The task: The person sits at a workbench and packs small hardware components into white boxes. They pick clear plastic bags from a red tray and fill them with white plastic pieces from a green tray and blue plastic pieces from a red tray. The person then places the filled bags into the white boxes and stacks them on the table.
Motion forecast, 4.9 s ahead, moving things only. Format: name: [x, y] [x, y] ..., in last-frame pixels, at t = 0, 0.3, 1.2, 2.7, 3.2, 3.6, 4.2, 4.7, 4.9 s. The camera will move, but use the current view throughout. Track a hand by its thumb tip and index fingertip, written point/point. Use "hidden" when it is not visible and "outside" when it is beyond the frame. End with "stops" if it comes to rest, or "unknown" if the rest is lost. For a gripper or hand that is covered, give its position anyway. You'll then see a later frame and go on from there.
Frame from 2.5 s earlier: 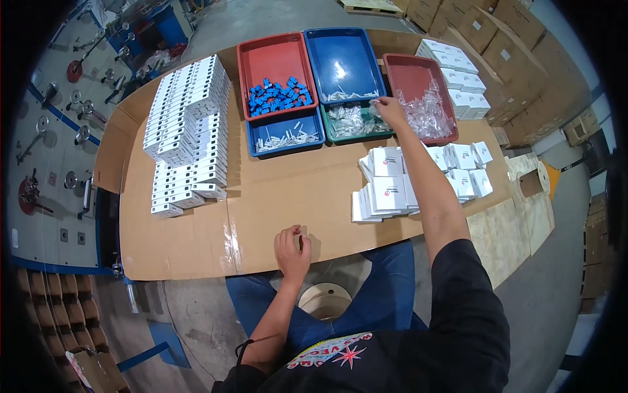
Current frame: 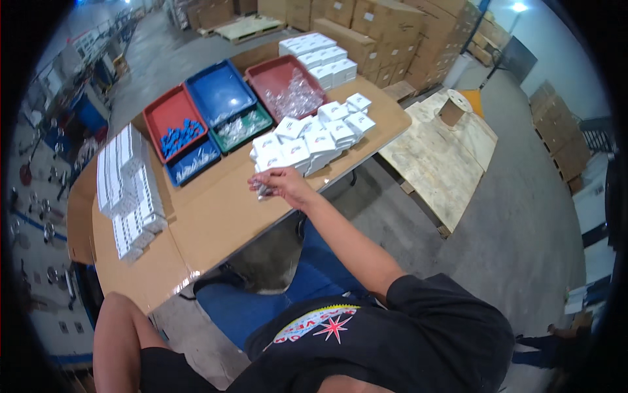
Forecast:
small clear bag of white pieces: [261, 188] [278, 184] [274, 177] [271, 128] [265, 146] [250, 119] [238, 105] [238, 97] [249, 89]
right hand: [260, 176]/[254, 179] [281, 175]/[276, 175] [275, 167]/[269, 166] [269, 121]/[275, 125] [256, 132]/[262, 134] [241, 115]/[247, 116] [239, 103]/[240, 99] [238, 93]/[235, 93] [251, 84]/[253, 84]

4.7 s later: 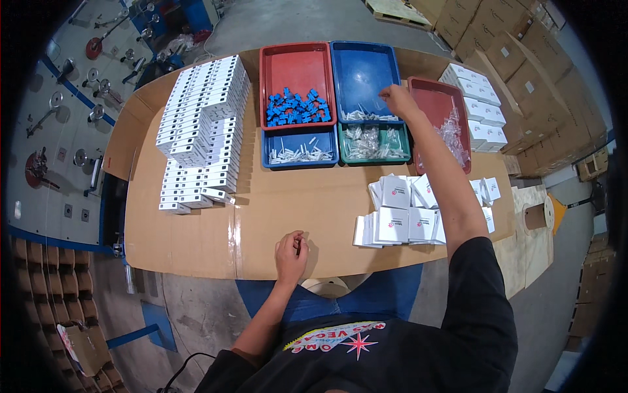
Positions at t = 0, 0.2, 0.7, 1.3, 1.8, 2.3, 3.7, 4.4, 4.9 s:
small clear bag of white pieces: [383, 100] [399, 99] [441, 130] hidden hidden hidden hidden hidden hidden
small clear bag of white pieces: hidden hidden hidden [407, 144] [358, 232] [345, 246] [348, 259] [332, 262] [331, 253]
left hand: [304, 241]/[301, 233] [303, 241]/[301, 234] [302, 242]/[301, 235] [305, 234]/[301, 225] [351, 230]/[350, 224] [341, 241]/[340, 240] [340, 251]/[344, 251] [333, 248]/[331, 251] [336, 249]/[334, 245]
right hand: [386, 96]/[382, 93] [405, 96]/[406, 95] [433, 135]/[435, 129] [409, 142]/[404, 134] [362, 230]/[358, 217] [354, 244]/[346, 234] [349, 253]/[354, 256] [335, 265]/[338, 260] [346, 254]/[347, 253]

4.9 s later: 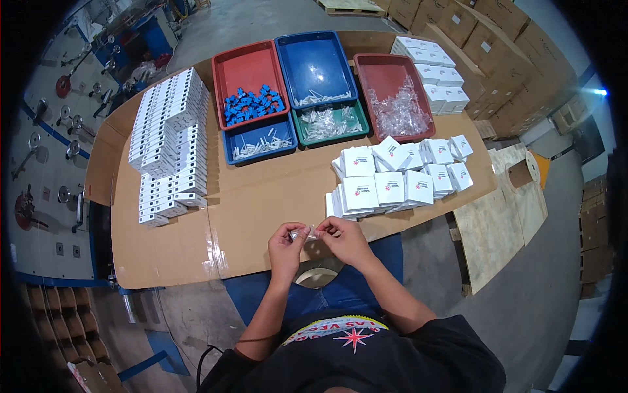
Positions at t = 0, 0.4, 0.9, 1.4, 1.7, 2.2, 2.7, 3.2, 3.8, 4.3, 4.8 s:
small clear bag of white pieces: [304, 234] [309, 234] [311, 229] [307, 220] [323, 123] [323, 83] [335, 82] [336, 80] [361, 84] hidden hidden
left hand: [307, 229]/[305, 225] [305, 226]/[305, 226] [307, 229]/[306, 230] [296, 215]/[298, 217] [287, 220]/[286, 220] [296, 229]/[292, 227] [296, 229]/[293, 226] [295, 230]/[293, 228] [294, 231]/[291, 229] [292, 231]/[290, 229] [292, 213]/[291, 209]
right hand: [319, 233]/[321, 232] [317, 233]/[317, 228] [320, 228]/[319, 223] [314, 222]/[312, 212] [325, 121]/[324, 121] [329, 82]/[325, 76] [344, 76]/[341, 74] [336, 77]/[335, 77] [359, 80]/[366, 80] [347, 118]/[351, 111] [346, 120]/[345, 121]

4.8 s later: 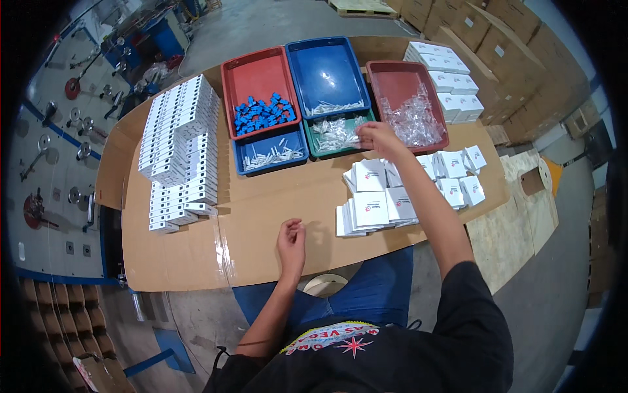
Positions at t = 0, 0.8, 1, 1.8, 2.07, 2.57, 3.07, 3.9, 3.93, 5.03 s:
small clear bag of white pieces: [354, 140] [294, 233] [292, 251] [293, 251] [294, 248] [288, 253] [290, 256] hidden hidden hidden
small clear bag of white pieces: hidden hidden hidden [362, 138] [333, 222] [316, 263] [317, 260] [283, 145] stops
left hand: [301, 226]/[301, 221] [280, 225]/[285, 220] [284, 240]/[287, 238] [293, 243]/[296, 246] [286, 239]/[297, 240] [306, 248]/[306, 247] [306, 250]/[304, 249] [264, 149]/[259, 144] [265, 149]/[261, 144] [265, 144]/[263, 140]
right hand: [357, 131]/[356, 131] [350, 130]/[348, 126] [363, 127]/[360, 121] [363, 136]/[362, 132] [344, 216]/[342, 213] [312, 252]/[311, 252] [315, 252]/[309, 249] [292, 148]/[293, 141] [293, 144]/[293, 138] [292, 139]/[292, 135]

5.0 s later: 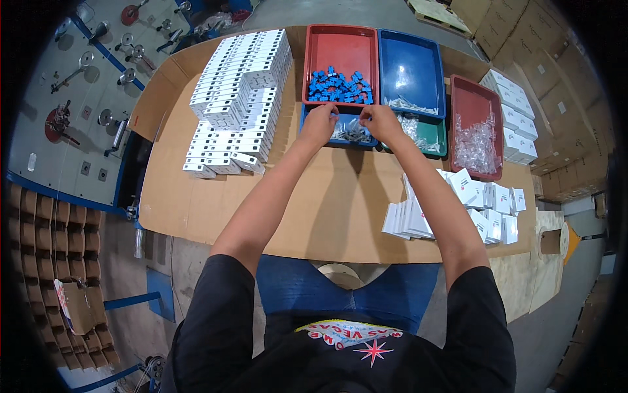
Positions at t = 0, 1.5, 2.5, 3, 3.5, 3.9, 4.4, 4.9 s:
small clear bag of white pieces: hidden [381, 141] [371, 133] [381, 141] hidden hidden hidden hidden
small clear bag of white pieces: [353, 127] [479, 142] hidden hidden hidden hidden hidden hidden
bunch of clear bags of white pieces: hidden hidden [402, 134] [397, 136] [401, 135] [370, 193] stops
left hand: [336, 117]/[334, 113] [384, 143]/[386, 136] [372, 126]/[368, 124] [387, 147]/[382, 139] [386, 138]/[381, 138] [366, 165]/[361, 159] [375, 177]/[370, 167] [378, 176]/[374, 170]
right hand: [364, 121]/[364, 118] [477, 139]/[480, 137] [418, 143]/[416, 136] [406, 139]/[414, 136] [414, 133]/[418, 133] [403, 142]/[408, 139] [415, 126]/[420, 126] [414, 131]/[416, 131]

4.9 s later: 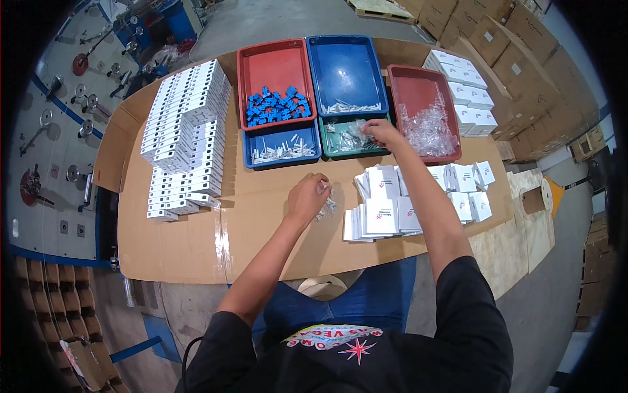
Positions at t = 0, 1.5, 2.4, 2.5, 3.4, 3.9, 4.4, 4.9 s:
bunch of clear bags of white pieces: [359, 132] [315, 188] stops
small clear bag of white pieces: [323, 187] [287, 205] [272, 220] [272, 222] [299, 171] [328, 140] [337, 132] hidden
small clear bag of white pieces: hidden [329, 161] [338, 187] stops
small clear bag of white pieces: hidden hidden [346, 138] [347, 138] [357, 165] [376, 141] [375, 137] [365, 139]
left hand: [329, 187]/[325, 181] [296, 205]/[281, 200] [266, 212]/[273, 213] [266, 213]/[274, 214] [297, 164]/[300, 167] [331, 133]/[328, 135] [344, 131]/[335, 127] [339, 137]/[339, 126]
right hand: [361, 131]/[364, 130] [332, 167]/[331, 159] [346, 142]/[352, 135] [348, 139]/[352, 134] [354, 166]/[352, 162] [376, 136]/[370, 137] [368, 132]/[378, 134] [369, 135]/[369, 129]

